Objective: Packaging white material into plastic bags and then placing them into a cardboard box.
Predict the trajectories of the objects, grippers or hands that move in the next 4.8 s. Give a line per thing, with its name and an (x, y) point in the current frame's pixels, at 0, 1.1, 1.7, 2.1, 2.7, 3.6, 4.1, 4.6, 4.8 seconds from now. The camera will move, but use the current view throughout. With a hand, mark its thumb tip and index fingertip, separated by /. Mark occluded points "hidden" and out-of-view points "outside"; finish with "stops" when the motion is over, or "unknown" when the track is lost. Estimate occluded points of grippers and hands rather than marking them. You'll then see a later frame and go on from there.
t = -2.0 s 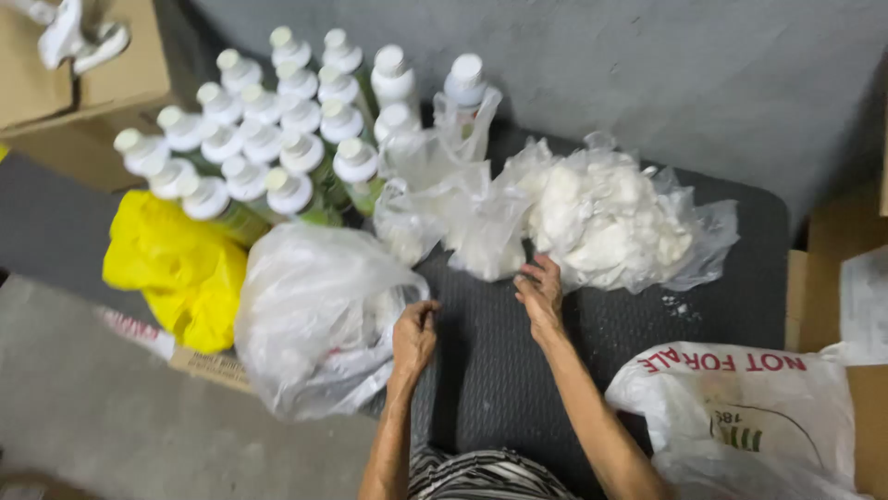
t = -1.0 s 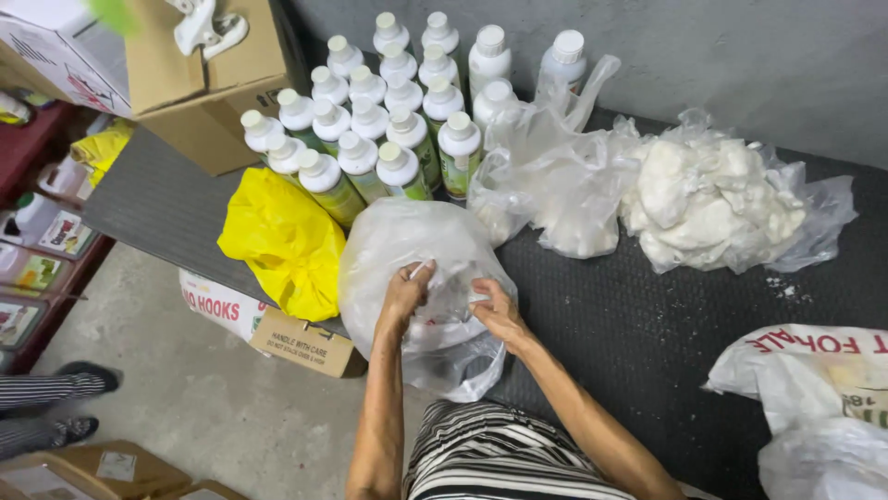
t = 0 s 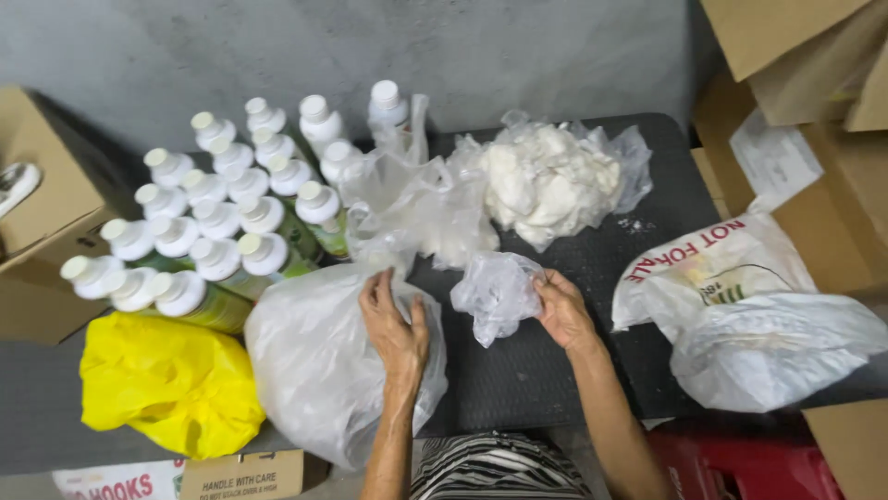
small clear plastic bag: (495, 293) (587, 296) (574, 278) (556, 280) (540, 263) (521, 258) (530, 273) (525, 275) (509, 264)
packet of white material: hidden hidden hidden (578, 195) (578, 195) (591, 210) (525, 271) (528, 276) (516, 270)
left hand: (417, 296)/(387, 269) (513, 270)/(517, 269) (513, 264)/(523, 263) (492, 272)/(498, 272) (519, 284)/(514, 285) (492, 272)/(495, 265) (495, 288)/(500, 280) (492, 288)/(501, 282) (476, 265)/(488, 257)
right hand: (537, 280)/(535, 277) (615, 268)/(610, 263) (629, 250)/(614, 254) (605, 255)/(598, 247) (578, 228)/(575, 211) (606, 185)/(593, 189) (526, 276)/(524, 272) (543, 267)/(549, 253) (529, 242)/(528, 245)

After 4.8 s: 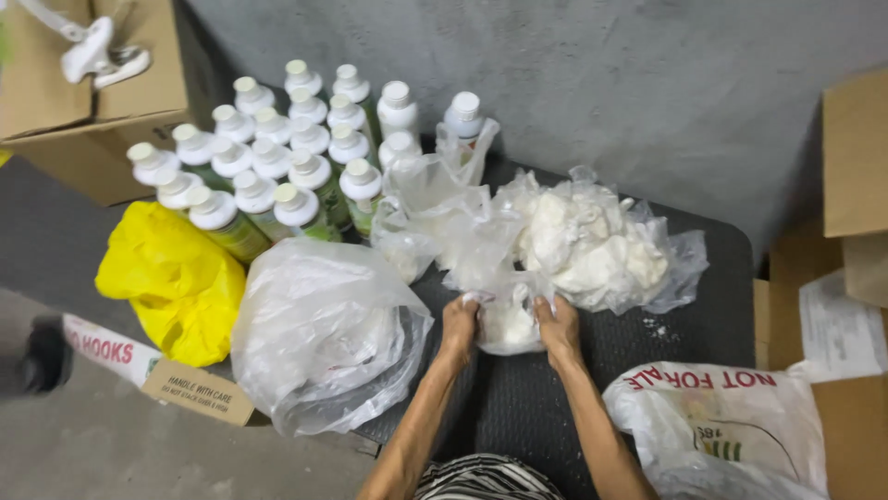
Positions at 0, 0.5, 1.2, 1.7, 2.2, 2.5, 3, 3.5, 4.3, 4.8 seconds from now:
small clear plastic bag: (508, 314) (446, 265) (438, 270) stops
small clear plastic bag: hidden hidden hidden hidden hidden hidden (469, 327) (505, 319) (528, 350) (541, 342)
packet of white material: (511, 325) (445, 293) hidden hidden hidden hidden hidden hidden hidden hidden
left hand: (476, 302)/(490, 299) (435, 257)/(411, 229) (353, 308)/(340, 290) (326, 283)/(326, 279) (337, 324)/(345, 309) (334, 322)/(323, 310) (396, 354)/(404, 329) (464, 387)/(465, 319) (517, 338)/(520, 332) (494, 310)/(507, 310)
right hand: (538, 300)/(535, 302) (475, 261)/(478, 239) (448, 290)/(446, 281) (429, 266)/(435, 247) (339, 356)/(348, 328) (355, 342)/(353, 337) (523, 332)/(519, 321) (552, 350)/(542, 337) (543, 374)/(543, 377) (604, 344)/(588, 336)

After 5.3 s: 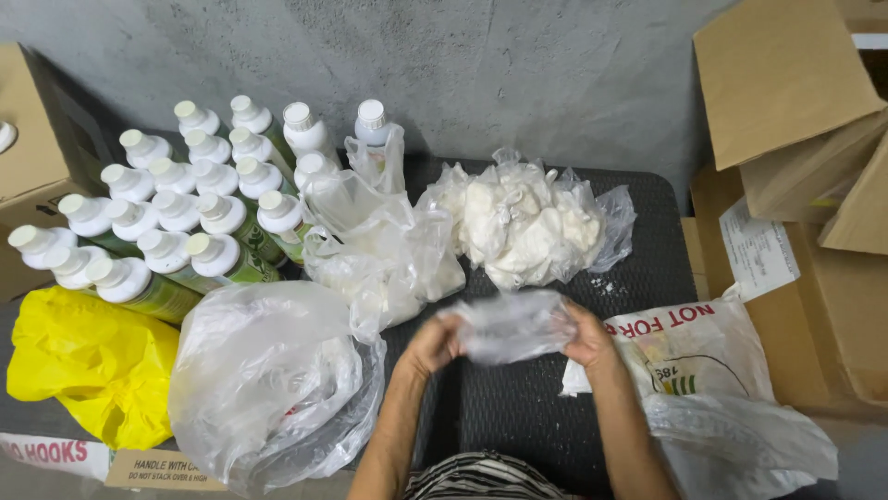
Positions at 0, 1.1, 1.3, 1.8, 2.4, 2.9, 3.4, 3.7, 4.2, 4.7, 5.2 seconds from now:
large translucent plastic bag: (275, 385) (275, 385) (275, 385) (275, 385) (275, 385) (275, 385) (275, 385) (275, 385) (275, 385) (275, 385) (281, 340)
small clear plastic bag: (511, 328) (485, 299) (484, 303) (504, 316) (493, 310) (487, 316) (475, 302) (456, 325) (402, 231) (394, 238) (394, 238)
packet of white material: (481, 221) (475, 208) (475, 225) (561, 242) (487, 311) (481, 317) (461, 311) hidden hidden hidden hidden
left hand: (476, 328)/(482, 329) (455, 307)/(456, 307) (463, 307)/(458, 304) (459, 308)/(462, 322) (453, 318)/(465, 316) (448, 319)/(456, 318) (430, 315)/(443, 299) (460, 318)/(455, 302) (360, 197)/(368, 185) (383, 277)/(362, 257) (320, 349)/(305, 336)
right hand: (562, 300)/(550, 300) (475, 212)/(491, 190) (479, 233)/(491, 220) (592, 240)/(595, 233) (502, 310)/(502, 312) (509, 295)/(513, 290) (502, 268)/(505, 262) (442, 294)/(441, 288) (444, 293)/(441, 271) (444, 305)/(438, 289) (409, 338)/(401, 328)

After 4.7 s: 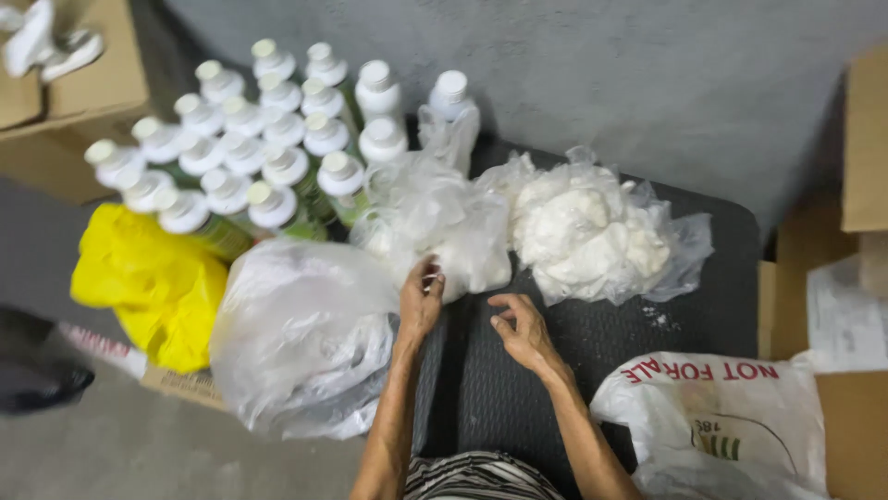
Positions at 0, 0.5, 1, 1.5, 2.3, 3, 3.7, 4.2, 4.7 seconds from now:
large translucent plastic bag: (305, 336) (322, 307) (333, 311) (342, 320) (332, 328) (319, 327) stops
small clear plastic bag: hidden hidden hidden hidden (460, 309) (518, 321) (550, 329) (545, 325) (515, 315)
left hand: (438, 274)/(421, 249) (360, 330)/(348, 313) (313, 265)/(309, 260) (360, 289)/(357, 290) (405, 355)/(412, 303) (519, 325)/(529, 326) (485, 291)/(499, 297) (502, 306)/(508, 307) (479, 284)/(486, 296)
right hand: (494, 320)/(492, 301) (451, 345)/(445, 332) (362, 328)/(360, 297) (372, 315)/(375, 312) (493, 293)/(479, 288) (519, 353)/(532, 335) (604, 365)/(603, 338) (615, 323)/(605, 321) (579, 240)/(600, 213)

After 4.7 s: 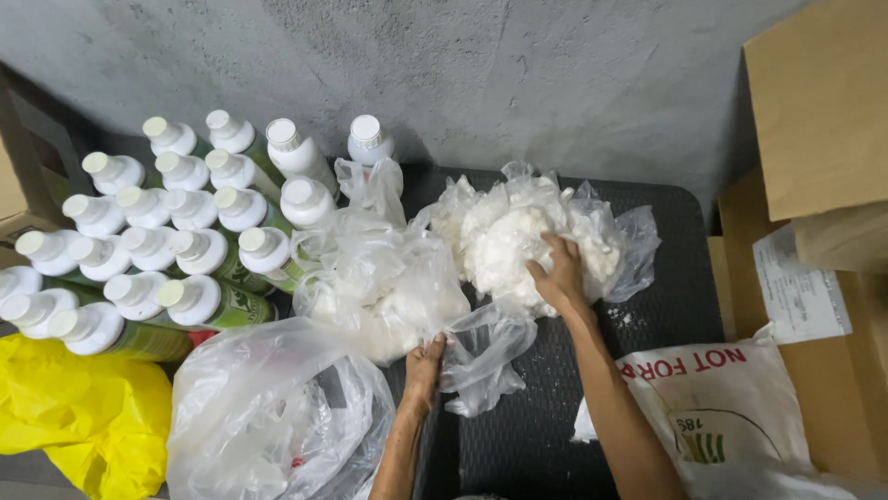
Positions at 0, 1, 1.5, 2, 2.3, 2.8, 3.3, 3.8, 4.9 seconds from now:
small clear plastic bag: (486, 356) (490, 360) (483, 375) (474, 386) (481, 374) (487, 372) (451, 348) (389, 292) (375, 319)
packet of white material: (534, 281) (472, 370) (482, 365) (474, 383) (468, 375) (482, 365) (454, 372) hidden hidden
left hand: (441, 334)/(452, 342) (451, 351)/(468, 353) (452, 364)/(467, 375) (444, 370)/(457, 375) (429, 355)/(443, 368) (447, 362)/(457, 353) (412, 308)/(426, 299) (388, 307)/(374, 290) (220, 399)/(224, 384)
right hand: (529, 264)/(542, 233) (506, 347)/(500, 345) (500, 358)/(499, 356) (499, 355)/(522, 326) (527, 340)/(528, 324) (517, 337)/(518, 328) (476, 281)/(470, 283) (397, 314)/(395, 269) (305, 459)/(292, 440)

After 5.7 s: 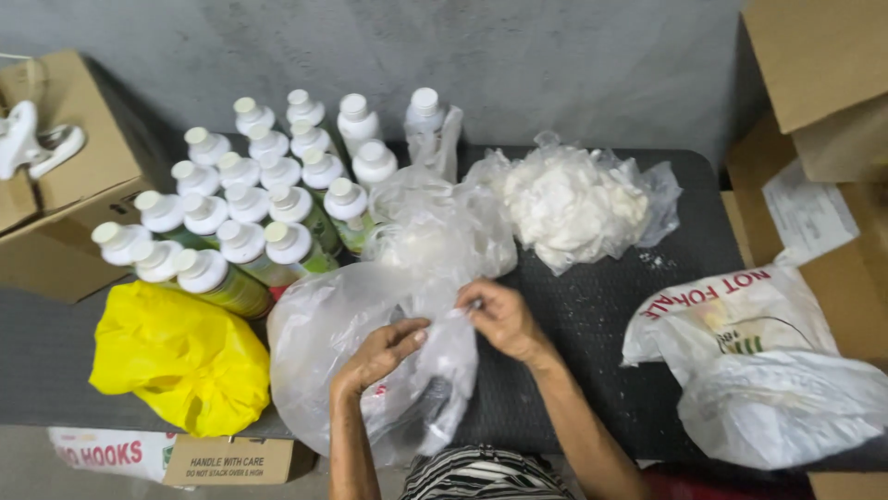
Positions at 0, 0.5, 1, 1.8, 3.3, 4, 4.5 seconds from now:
small clear plastic bag: (447, 350) (556, 279) (591, 317) (534, 324) (572, 297) (545, 284) (547, 280)
packet of white material: hidden hidden hidden hidden (601, 221) (594, 219) (597, 238)
left hand: (422, 336)/(425, 326) (538, 271)/(535, 248) (564, 311)/(582, 308) (507, 306)/(530, 305) (542, 309)/(545, 283) (518, 293)/(505, 284) (512, 285)/(512, 287)
right hand: (468, 314)/(461, 306) (590, 344)/(574, 337) (606, 322)/(632, 293) (557, 316)/(556, 317) (599, 302)/(606, 260) (579, 237)/(613, 229) (618, 252)/(624, 250)

